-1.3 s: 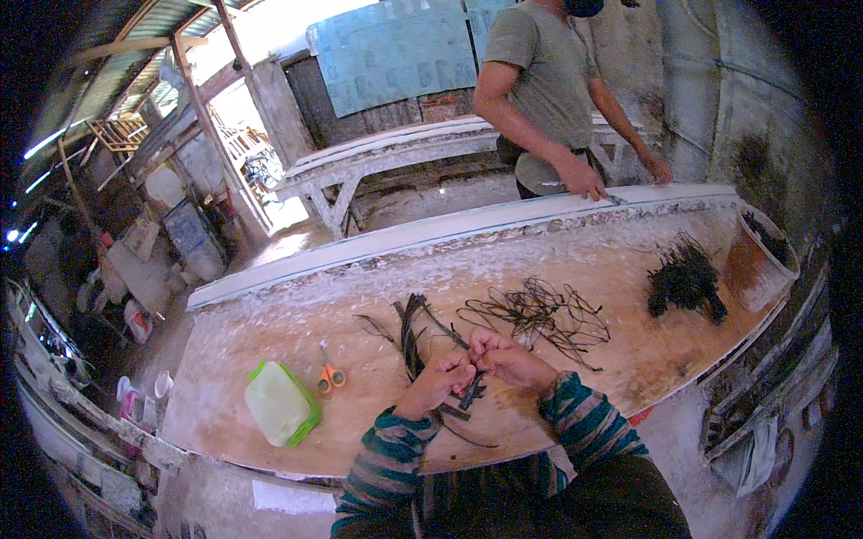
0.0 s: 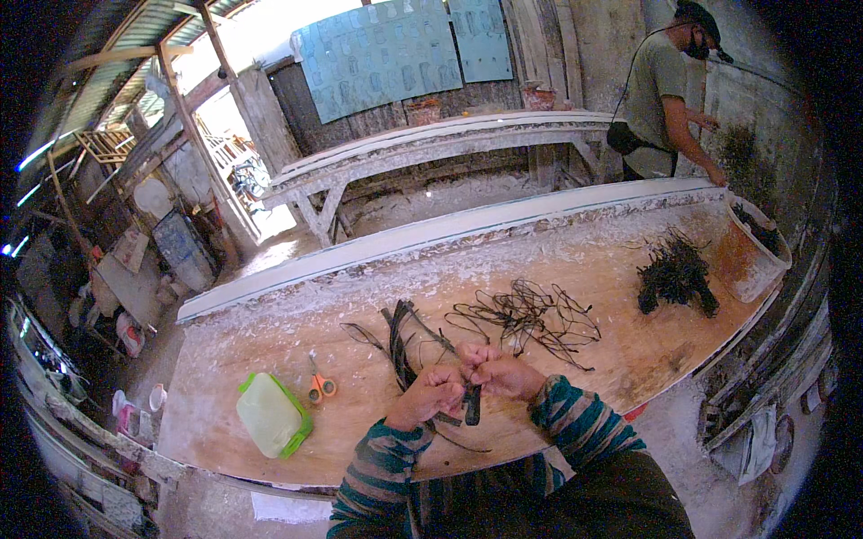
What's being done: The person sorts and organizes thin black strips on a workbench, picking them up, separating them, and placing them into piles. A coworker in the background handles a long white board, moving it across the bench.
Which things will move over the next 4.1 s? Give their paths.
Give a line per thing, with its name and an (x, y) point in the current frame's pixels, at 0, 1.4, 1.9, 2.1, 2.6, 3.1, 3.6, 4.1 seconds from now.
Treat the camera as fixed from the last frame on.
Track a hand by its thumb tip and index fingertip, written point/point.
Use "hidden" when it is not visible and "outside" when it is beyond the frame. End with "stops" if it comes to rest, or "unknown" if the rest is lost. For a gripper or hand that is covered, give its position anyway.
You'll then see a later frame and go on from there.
black strip split into thin strands: (472, 393) (451, 349) (464, 348) (472, 337) (463, 329) (451, 333) (462, 344) (461, 336)
left hand: (459, 382)/(447, 398) (439, 344)/(444, 355) (461, 353)/(457, 343) (466, 360)/(462, 344) (442, 348)/(440, 338) (429, 344)/(429, 343) (449, 356)/(454, 355) (445, 349)/(439, 352)
right hand: (473, 378)/(477, 363) (454, 355)/(455, 353) (461, 340)/(463, 344) (467, 330)/(469, 332) (489, 316)/(480, 310) (480, 331)/(470, 325) (470, 335)/(473, 330) (471, 330)/(471, 325)

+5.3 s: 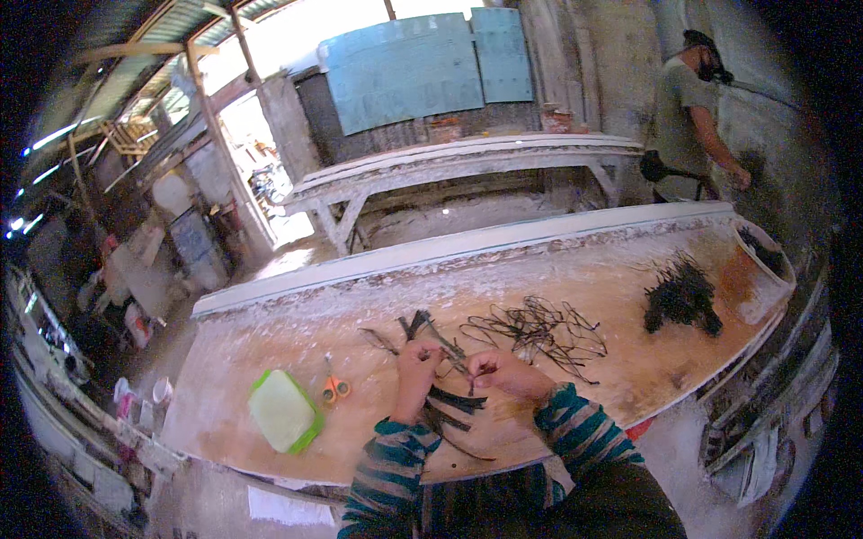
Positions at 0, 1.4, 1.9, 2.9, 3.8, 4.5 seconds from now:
black strip split into thin strands: (456, 361) (493, 355) (488, 359) (451, 354) (479, 349) (464, 346)
left hand: (440, 352)/(438, 350) (481, 373)/(480, 371) (489, 378)/(472, 381) (439, 345)/(438, 341) (474, 363)/(474, 365) (447, 348)/(443, 354)
right hand: (473, 384)/(472, 382) (498, 334)/(501, 333) (495, 334)/(493, 333) (484, 371)/(474, 370) (490, 345)/(497, 340) (487, 341)/(487, 341)

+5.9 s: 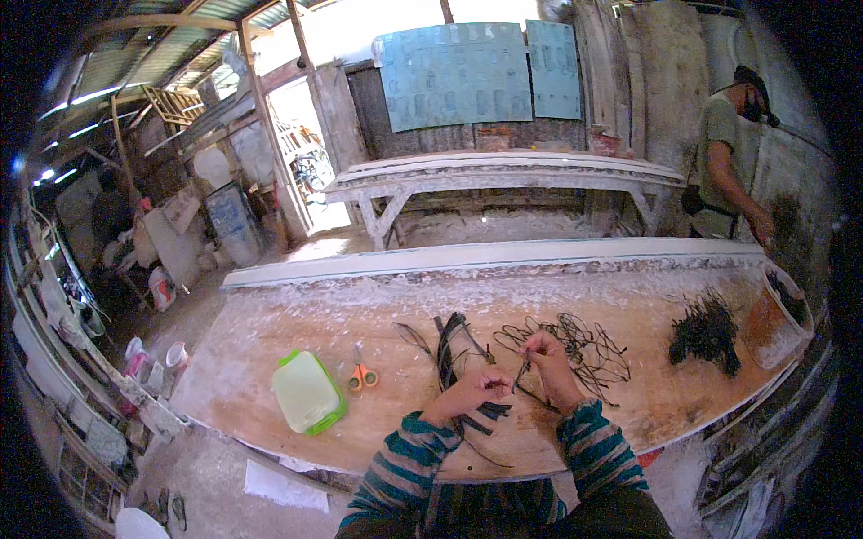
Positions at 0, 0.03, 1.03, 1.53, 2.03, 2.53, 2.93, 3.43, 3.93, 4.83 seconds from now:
black strip split into thin strands: (520, 372) (520, 372) (498, 346) (474, 363) (503, 353) (527, 361) (514, 354) (475, 358) (488, 363) (523, 368)
left hand: (508, 389)/(506, 386) (510, 393)/(508, 389) (475, 348)/(469, 347) (460, 343)/(462, 341) (487, 359)/(488, 358) (523, 387)/(519, 391) (505, 370)/(502, 372) (457, 341)/(456, 340) (479, 354)/(475, 353) (520, 387)/(513, 390)
right hand: (522, 351)/(526, 350) (522, 351)/(525, 350) (518, 347)/(516, 342) (492, 387)/(486, 385) (516, 350)/(522, 350) (528, 343)/(527, 335) (527, 337)/(526, 339) (495, 378)/(490, 373) (500, 374)/(505, 372) (523, 346)/(529, 345)

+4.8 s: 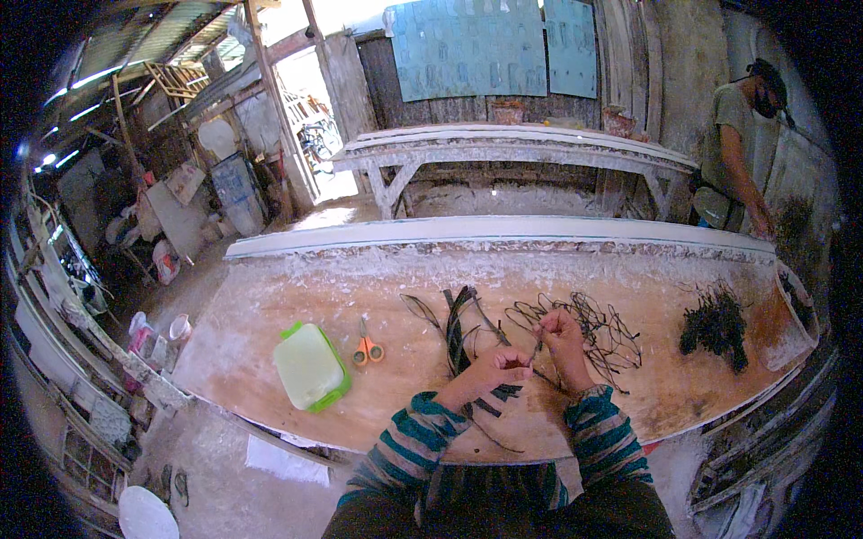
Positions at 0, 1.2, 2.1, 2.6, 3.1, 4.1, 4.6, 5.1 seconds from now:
black strip split into thin strands: (535, 352) (490, 336) (528, 350) (515, 323) (479, 341) (543, 353) (537, 356) (555, 356)
left hand: (532, 372)/(525, 375) (472, 320)/(470, 316) (519, 373)/(512, 377) (484, 330)/(489, 329) (461, 316)/(465, 317) (460, 314)/(462, 306) (484, 342)/(491, 328) (470, 324)/(478, 309)
right hand: (535, 329)/(542, 328) (511, 360)/(510, 359) (540, 318)/(535, 327) (542, 317)/(539, 328) (502, 367)/(498, 365) (527, 366)/(532, 359) (525, 355)/(526, 354) (537, 331)/(535, 335)

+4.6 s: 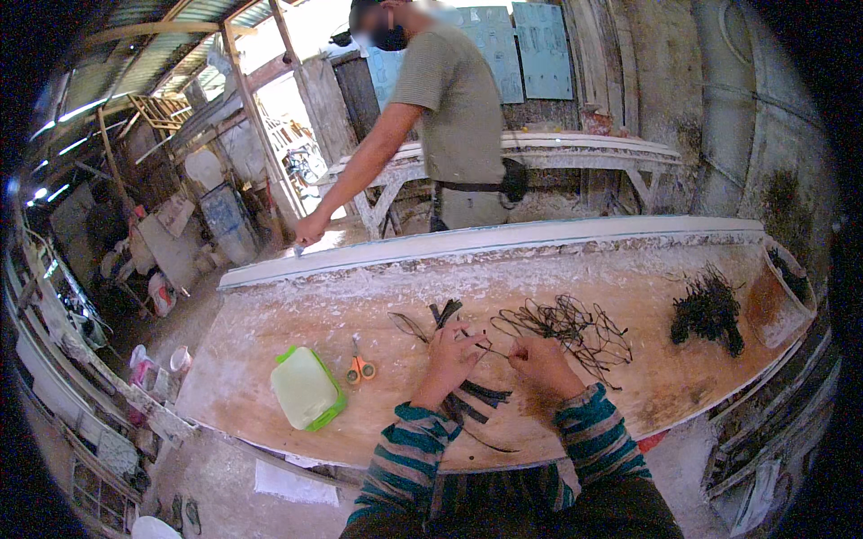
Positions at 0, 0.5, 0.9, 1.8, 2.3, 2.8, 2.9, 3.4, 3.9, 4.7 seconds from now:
black strip split into thin strands: (529, 361) (545, 360) (548, 359) (553, 347) (540, 346) hidden hidden hidden hidden hidden
long flat black strip: (495, 352) (486, 335) (482, 327) (515, 309) (473, 282) (474, 314) (476, 318) (473, 319) (460, 317) (459, 334)
left hand: (475, 351)/(480, 337) (459, 335)/(466, 320) (438, 324)/(444, 315) (461, 335)/(459, 330) (482, 340)/(482, 333) (495, 350)/(501, 349) (496, 352)/(502, 353) (496, 350)/(504, 349) (486, 341)/(493, 344) (496, 346)/(500, 347)
right hand: (516, 361)/(517, 360) (525, 337)/(524, 341) (536, 323)/(537, 334) (582, 301)/(574, 281) (529, 328)/(528, 324) (505, 353)/(502, 352) (505, 354)/(503, 352) (504, 354)/(506, 351) (500, 355)/(497, 346) (508, 344)/(506, 344)

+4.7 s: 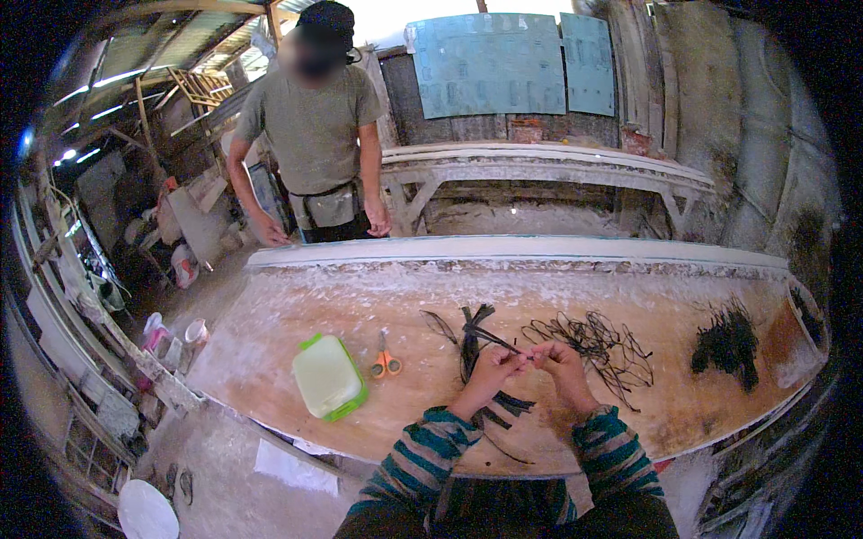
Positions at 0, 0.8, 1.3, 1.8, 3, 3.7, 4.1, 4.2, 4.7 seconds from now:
long flat black strip: (496, 340) (493, 347) (502, 342) (523, 328) (535, 325) (532, 356) (518, 326) (516, 324) (523, 322)

